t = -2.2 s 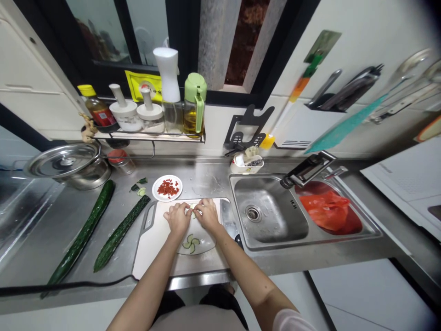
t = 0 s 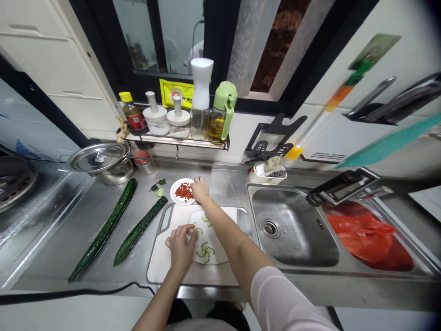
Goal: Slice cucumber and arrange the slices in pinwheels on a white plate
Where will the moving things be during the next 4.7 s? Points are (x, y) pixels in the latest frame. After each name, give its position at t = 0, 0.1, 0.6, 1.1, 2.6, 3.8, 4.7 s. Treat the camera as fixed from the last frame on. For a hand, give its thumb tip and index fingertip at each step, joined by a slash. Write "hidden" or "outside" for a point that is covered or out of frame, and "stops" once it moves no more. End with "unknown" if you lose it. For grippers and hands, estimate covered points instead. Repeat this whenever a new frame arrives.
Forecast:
left hand: (194, 229)/(194, 227) (193, 229)/(193, 227) (192, 229)/(192, 227) (191, 230)/(192, 228) (220, 230)/(221, 231) (222, 232)/(222, 236) (208, 240)/(210, 238)
right hand: (193, 187)/(191, 188) (194, 188)/(191, 188) (190, 186)/(189, 186) (191, 186)/(189, 187) (225, 230)/(224, 233) (227, 232)/(226, 234) (215, 216)/(214, 216)

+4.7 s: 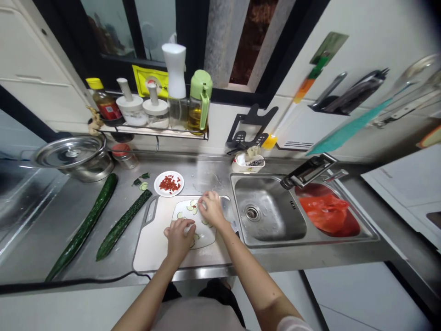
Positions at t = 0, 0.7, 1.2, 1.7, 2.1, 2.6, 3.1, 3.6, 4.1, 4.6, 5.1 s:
small red chili piece: hidden hidden hidden hidden (181, 191) (183, 211) (185, 219) (187, 225) hidden hidden hidden
left hand: (193, 225)/(194, 223) (177, 226)/(178, 223) (175, 225)/(176, 223) (175, 225)/(177, 223) (173, 219)/(175, 217) (180, 212)/(181, 213) (182, 218)/(183, 220) (184, 224)/(184, 224) (183, 231)/(183, 230) (187, 234)/(186, 233) (188, 235)/(187, 233)
right hand: (199, 203)/(198, 203) (175, 183)/(173, 183) (175, 184)/(174, 183) (176, 185)/(176, 186) (180, 188)/(181, 191) (183, 210)/(184, 212) (187, 218)/(187, 218) (189, 222)/(188, 224) (192, 232)/(192, 235) stops

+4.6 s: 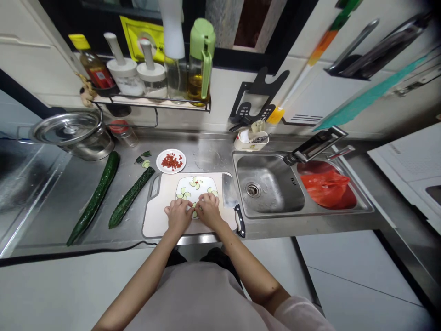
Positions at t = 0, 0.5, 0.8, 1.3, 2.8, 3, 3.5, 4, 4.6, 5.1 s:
small red chili piece: hidden hidden hidden hidden hidden hidden (175, 163) (177, 171) (182, 185) (183, 188)
left hand: (192, 207)/(191, 206) (193, 207)/(192, 206) (193, 207)/(192, 206) (192, 206)/(191, 205) (181, 204)/(182, 202) (180, 203)/(181, 201) (180, 202)/(181, 200) (176, 189)/(177, 190) (179, 185)/(181, 188) (179, 186)/(181, 190)
right hand: (196, 206)/(197, 210) (197, 206)/(197, 208) (197, 207)/(197, 208) (200, 204)/(199, 204) (174, 161)/(172, 161) stops

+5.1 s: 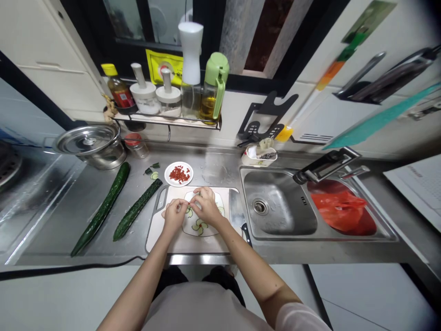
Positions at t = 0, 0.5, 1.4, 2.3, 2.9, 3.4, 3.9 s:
left hand: (186, 201)/(187, 205) (184, 205)/(183, 206) (187, 207)/(187, 206) (186, 206)/(185, 205) (197, 225)/(195, 223) (185, 223)/(183, 216) (187, 226)/(183, 220)
right hand: (191, 204)/(191, 204) (192, 208)/(192, 209) (191, 207)/(191, 208) (192, 206)/(192, 207) (204, 225)/(203, 225) (223, 224)/(221, 218) (220, 225)/(222, 220)

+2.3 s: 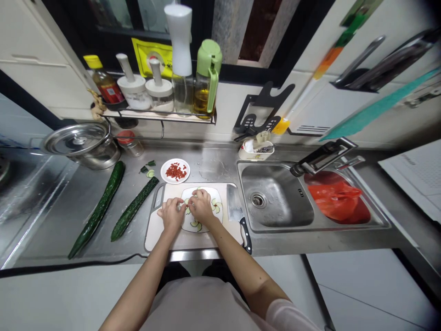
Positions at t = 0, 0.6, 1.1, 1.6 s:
left hand: (183, 204)/(182, 203) (195, 222)/(193, 220) (183, 220)/(180, 213) (185, 223)/(181, 218)
right hand: (190, 203)/(189, 204) (202, 221)/(201, 221) (221, 219)/(219, 214) (218, 221)/(220, 215)

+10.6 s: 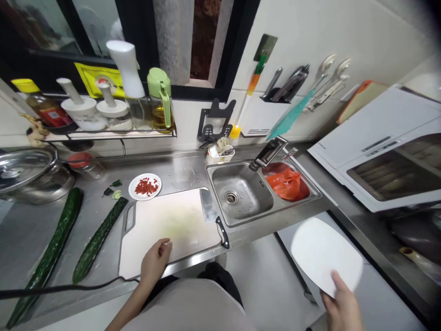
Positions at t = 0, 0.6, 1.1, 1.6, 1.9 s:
empty white square plate: (326, 257) (221, 197) (190, 182) (184, 179) (184, 178)
left hand: (170, 243)/(170, 241) (184, 224)/(184, 223) (179, 191)/(178, 193) (173, 189)/(173, 189) (173, 189)/(172, 189)
right hand: (323, 261)/(330, 258) (230, 197)/(231, 195) (200, 183)/(201, 179) (195, 181)/(198, 178) (194, 182)/(199, 178)

